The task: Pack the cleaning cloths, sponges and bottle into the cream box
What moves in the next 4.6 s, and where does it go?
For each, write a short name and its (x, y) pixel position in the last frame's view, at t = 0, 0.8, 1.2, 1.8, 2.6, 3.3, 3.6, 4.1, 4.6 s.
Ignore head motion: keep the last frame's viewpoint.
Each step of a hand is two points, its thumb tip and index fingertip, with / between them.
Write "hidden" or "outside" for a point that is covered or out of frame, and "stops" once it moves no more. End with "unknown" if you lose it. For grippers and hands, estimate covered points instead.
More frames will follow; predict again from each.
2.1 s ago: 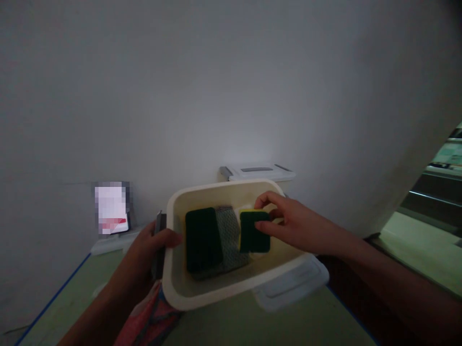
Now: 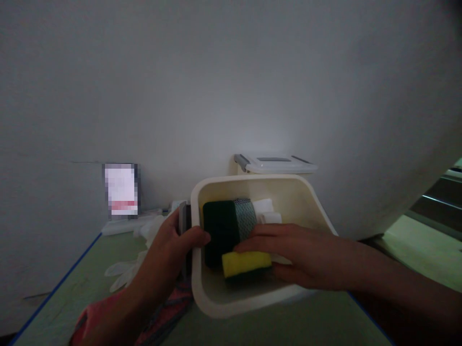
small green and yellow sponge: (247, 265) (279, 206) (274, 235) (275, 234) (282, 226) (289, 233) (279, 242) (277, 237) (275, 232)
right hand: (273, 267)/(236, 252) (281, 216)/(279, 211) (284, 242)/(269, 231) (276, 243)/(275, 234) (286, 233)/(270, 225) (290, 233)/(285, 234) (279, 246)/(274, 246) unknown

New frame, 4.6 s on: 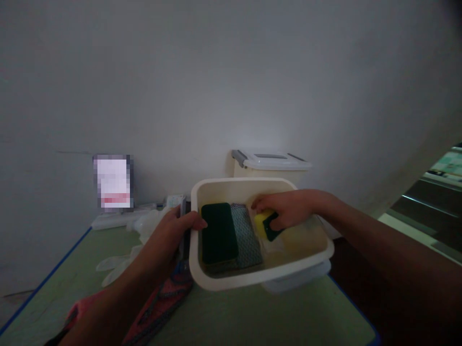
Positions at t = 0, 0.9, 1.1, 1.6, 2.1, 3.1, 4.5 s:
cream plastic box: (258, 235) (258, 233) (258, 233) (259, 235) (259, 235) (312, 242) (302, 237)
small green and yellow sponge: (269, 225) (254, 241) (253, 243) (250, 238) (247, 223) (295, 254) hidden
left hand: (208, 223)/(211, 216) (208, 224)/(209, 213) (208, 223)/(209, 215) (208, 225)/(210, 215) (208, 226)/(211, 215) (265, 237)/(259, 229) unknown
right hand: (274, 226)/(258, 218) (248, 231)/(254, 226) (249, 234)/(254, 231) (250, 217)/(252, 222) (249, 207)/(251, 212) (296, 237)/(291, 237) (218, 227)/(216, 224)

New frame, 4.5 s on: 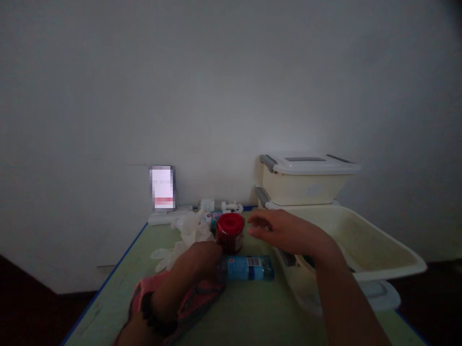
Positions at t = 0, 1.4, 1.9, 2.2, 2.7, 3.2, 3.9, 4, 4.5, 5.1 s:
cream plastic box: (348, 252) (348, 252) (348, 252) (348, 252) (348, 252) (348, 252) (333, 246) (306, 247) (270, 255) (310, 268)
blue dish soap bottle: hidden (232, 250) (228, 227) (240, 226) (262, 217) (318, 193) (348, 195) (337, 199) (271, 216) (288, 235)
right hand: (251, 231)/(248, 228) (226, 285)/(220, 241) (241, 263)/(225, 211) (249, 251)/(233, 209) (271, 254)/(258, 224) (322, 218)/(313, 203) (342, 221)/(331, 198) (335, 231)/(322, 205) (278, 244)/(272, 222) (311, 259)/(294, 235)

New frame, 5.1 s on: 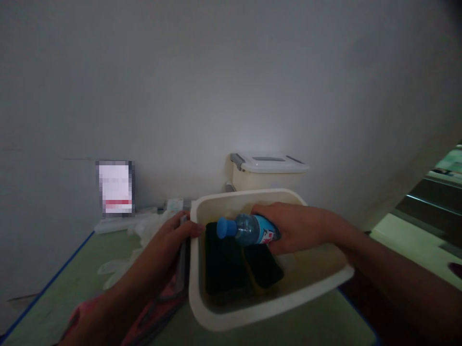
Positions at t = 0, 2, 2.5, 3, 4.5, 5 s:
cream plastic box: (263, 259) (275, 268) (274, 269) (273, 269) (201, 280) (198, 279)
blue dish soap bottle: (251, 230) (260, 249) (260, 249) (258, 250) (212, 268) (212, 268)
left hand: (205, 226)/(207, 215) (238, 276)/(237, 288) unknown
right hand: (270, 249)/(256, 230) (272, 262)/(258, 248) (269, 261)/(250, 241) (268, 266)/(253, 247) (249, 219)/(238, 221) (265, 243)/(259, 243)

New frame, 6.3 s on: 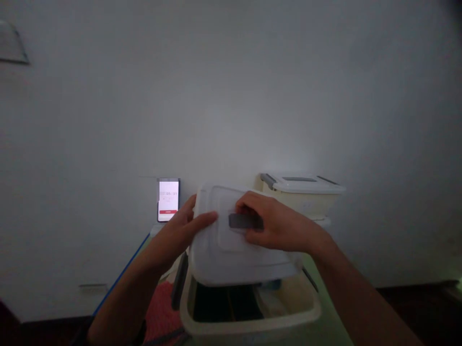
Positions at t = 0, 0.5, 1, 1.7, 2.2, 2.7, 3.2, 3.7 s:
white box lid with grey handle: (247, 235) (258, 216) (258, 211) (253, 214) (258, 214) (262, 241) (257, 265) (255, 273)
left hand: (215, 209)/(216, 197) (209, 209)/(203, 189) (220, 215)/(217, 203) (237, 240)/(216, 223) (240, 236)/(223, 217) (208, 207)/(205, 198) (221, 227)/(219, 233) (225, 230)/(217, 242)
right hand: (252, 231)/(242, 220) (289, 199)/(285, 180) (282, 200)/(283, 177) (270, 210)/(268, 190) (276, 208)/(272, 188) (288, 209)/(279, 187) (278, 226)/(272, 224) (276, 240)/(271, 230)

